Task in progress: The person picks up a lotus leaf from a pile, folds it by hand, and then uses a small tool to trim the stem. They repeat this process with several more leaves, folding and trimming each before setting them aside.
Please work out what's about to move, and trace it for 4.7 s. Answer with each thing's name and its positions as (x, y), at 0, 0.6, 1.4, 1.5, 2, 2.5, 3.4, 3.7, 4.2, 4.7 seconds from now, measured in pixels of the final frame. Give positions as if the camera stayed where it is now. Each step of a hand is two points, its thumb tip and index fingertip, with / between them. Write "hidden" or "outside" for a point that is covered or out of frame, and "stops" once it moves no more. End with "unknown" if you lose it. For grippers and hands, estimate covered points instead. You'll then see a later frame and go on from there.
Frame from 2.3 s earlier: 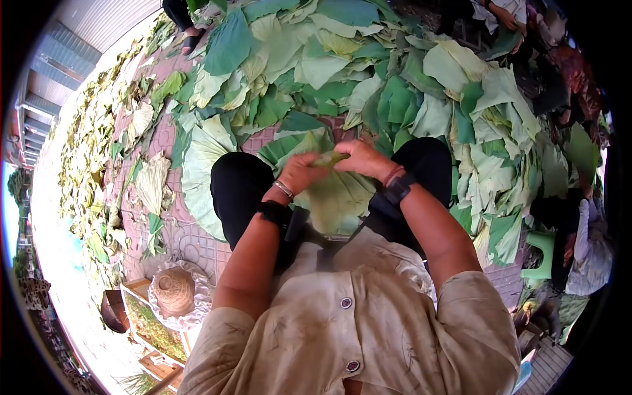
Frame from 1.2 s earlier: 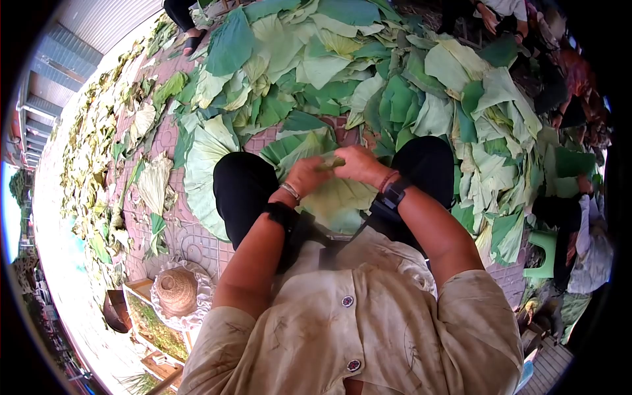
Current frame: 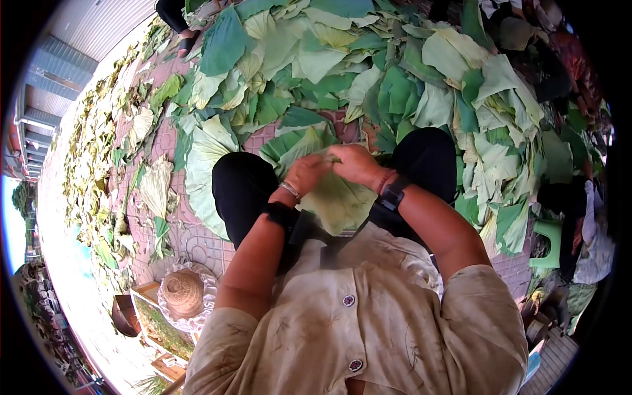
pale green pleated lotus leaf: (338, 197) (335, 198) (337, 188) (338, 188) (340, 185) (333, 176) (274, 144) (267, 146) (328, 172) (345, 172)
left hand: (327, 166)/(324, 169) (329, 163)/(316, 169) (326, 172)/(325, 168) (325, 171)/(323, 166) (323, 168)/(320, 165) (317, 164)/(312, 161) (234, 145)/(233, 144) (226, 150)/(222, 146) (318, 151)/(321, 141) (335, 151)/(333, 141)
right hand: (330, 165)/(330, 157) (331, 162)/(335, 159) (337, 160)/(335, 150) (338, 160)/(336, 150) (342, 159)/(339, 148) (349, 152)/(346, 144) (372, 135)/(371, 132) (369, 138)/(368, 133) (337, 163)/(330, 155) (349, 154)/(346, 147)

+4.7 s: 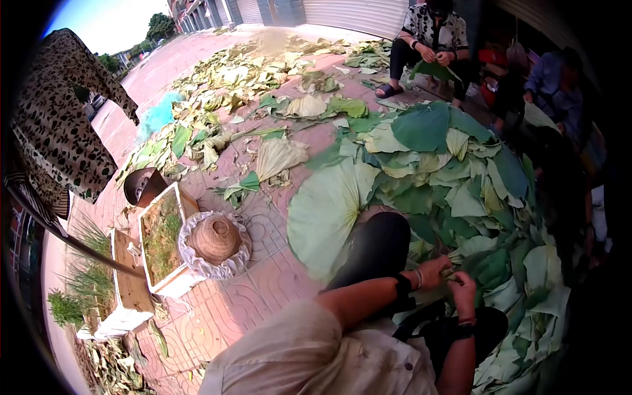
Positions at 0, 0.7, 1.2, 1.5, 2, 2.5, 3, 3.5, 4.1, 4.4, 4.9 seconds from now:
pale green pleated lotus leaf: (437, 292) (449, 269) (470, 262) (463, 273) (463, 262) (487, 248) (556, 285) (553, 291) stops
left hand: (444, 275)/(448, 269) (433, 249)/(432, 235) (438, 259)/(436, 248) (438, 252)/(439, 240) (426, 240)/(427, 228) (426, 253)/(426, 240) (427, 272)/(430, 264) (460, 246)/(465, 239) (437, 196)/(436, 188) (427, 194)/(428, 186) (430, 198)/(432, 191)
right hand: (450, 284)/(451, 279) (480, 279)/(484, 270) (500, 280)/(506, 270) (496, 283)/(499, 269) (497, 280)/(502, 271) (538, 262)/(540, 258) (546, 322)/(548, 320) (536, 304)/(536, 300) (450, 235)/(451, 237) (423, 273)/(426, 270) (425, 285)/(422, 283)

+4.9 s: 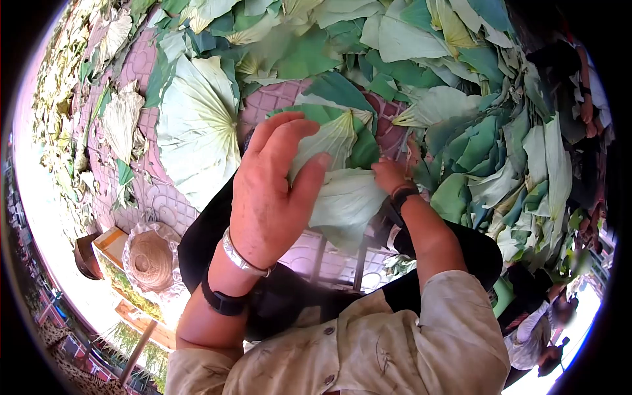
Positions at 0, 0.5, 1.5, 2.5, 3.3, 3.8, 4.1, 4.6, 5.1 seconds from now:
stack of pale and dark lotus leaves: (344, 193) (331, 171) (343, 179) (323, 149) (361, 158) (565, 228) hidden (567, 263) (567, 263)
left hand: (313, 158)/(311, 130) (312, 163)/(309, 138) (317, 197)/(315, 170) (351, 208)/(350, 183) (367, 208)/(371, 191) (363, 185)/(362, 174) (352, 175)/(351, 168) (370, 200)/(367, 187) (364, 194)/(362, 182)
right hand: (380, 174)/(374, 171) (353, 138)/(343, 131) (371, 160)/(367, 158) (373, 131)/(385, 108) (389, 184)/(399, 167) (568, 262)/(574, 240) (589, 275)/(594, 272) (515, 274)/(516, 269) (502, 323)/(513, 310)

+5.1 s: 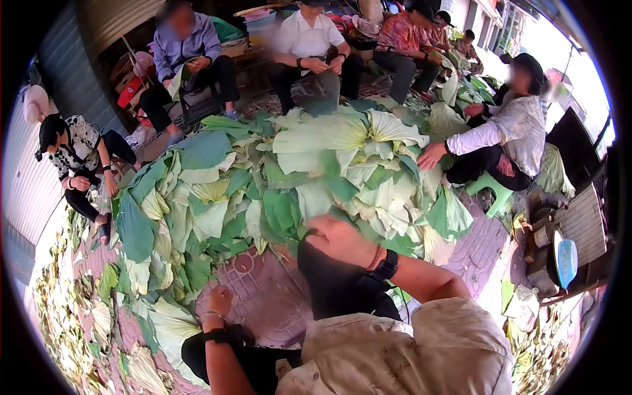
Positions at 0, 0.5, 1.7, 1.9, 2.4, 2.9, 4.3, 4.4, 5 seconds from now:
left hand: (230, 291)/(227, 289) (219, 297)/(217, 295) (223, 296)/(219, 295) (222, 296)/(218, 295) (222, 296)/(219, 297) (241, 291)/(236, 290) (247, 279)/(241, 277) (246, 280)/(239, 276) (252, 282)/(245, 278)
right hand: (312, 239)/(312, 226) (288, 379)/(257, 359) outside outside outside (238, 222)/(235, 215) (288, 212)/(292, 211) (291, 211)/(294, 210) (276, 230)/(272, 228)

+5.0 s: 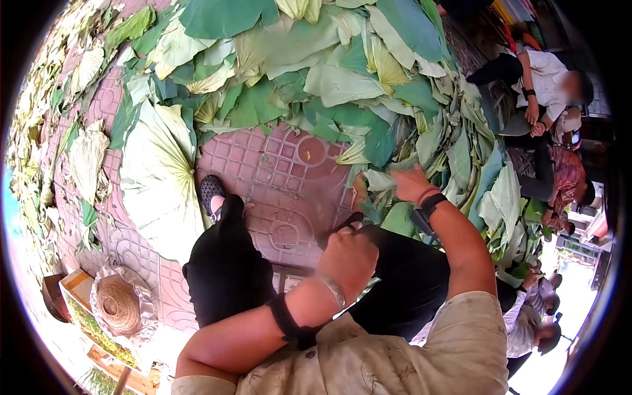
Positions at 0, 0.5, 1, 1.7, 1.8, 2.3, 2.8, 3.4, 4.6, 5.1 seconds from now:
gray-green folded lotus leaf: (341, 85) (341, 85) (334, 79) (335, 71) stops
left hand: (366, 268)/(363, 254) (363, 285)/(363, 276) (358, 277)/(357, 265) (350, 280)/(349, 269) (345, 280)/(345, 269) (328, 269)/(329, 251) (334, 270)/(332, 261) (334, 270)/(331, 257) (340, 257)/(334, 246) (331, 254)/(327, 238)
right hand: (398, 189)/(395, 179) (358, 102)/(354, 109) (358, 71)/(350, 66) (364, 82)/(358, 77) (342, 108)/(336, 108) (313, 95)/(306, 98) (322, 69)/(317, 70) (300, 116)/(303, 113) (295, 121)/(302, 115) (296, 118)/(303, 108)

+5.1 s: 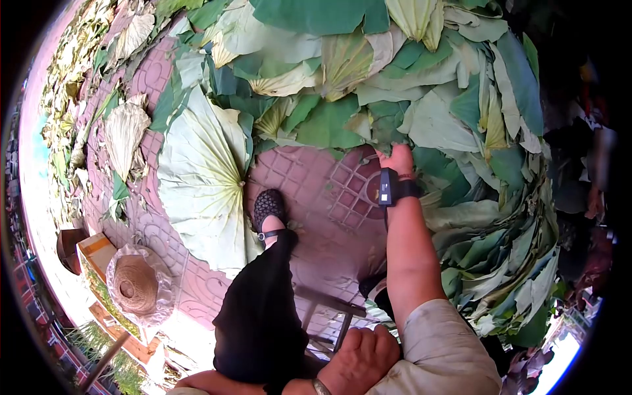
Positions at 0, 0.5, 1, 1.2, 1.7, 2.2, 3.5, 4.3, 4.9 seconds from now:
yellowish veined lotus leaf: hidden hidden (354, 172) (363, 191) (368, 202) (349, 190) (468, 361) (433, 310) (462, 262)
dark green lotus leaf piece: hidden hidden (379, 163) (349, 201) (337, 210) (343, 214) stops
left hand: (384, 364)/(385, 344) (378, 354)/(381, 338) (373, 363)/(382, 344) (373, 375)/(379, 355) (364, 394)/(367, 379) (362, 384)/(369, 370) (396, 382)/(396, 342) (407, 337)/(398, 288) (421, 308)/(423, 287)
right hand: (375, 152)/(385, 141) (386, 143)/(385, 141) (372, 182)/(368, 181) (327, 249)/(331, 241) (333, 259)/(344, 263) (373, 190)/(390, 177) (461, 368)/(468, 373) (460, 323)/(481, 307) (408, 332)/(428, 315)

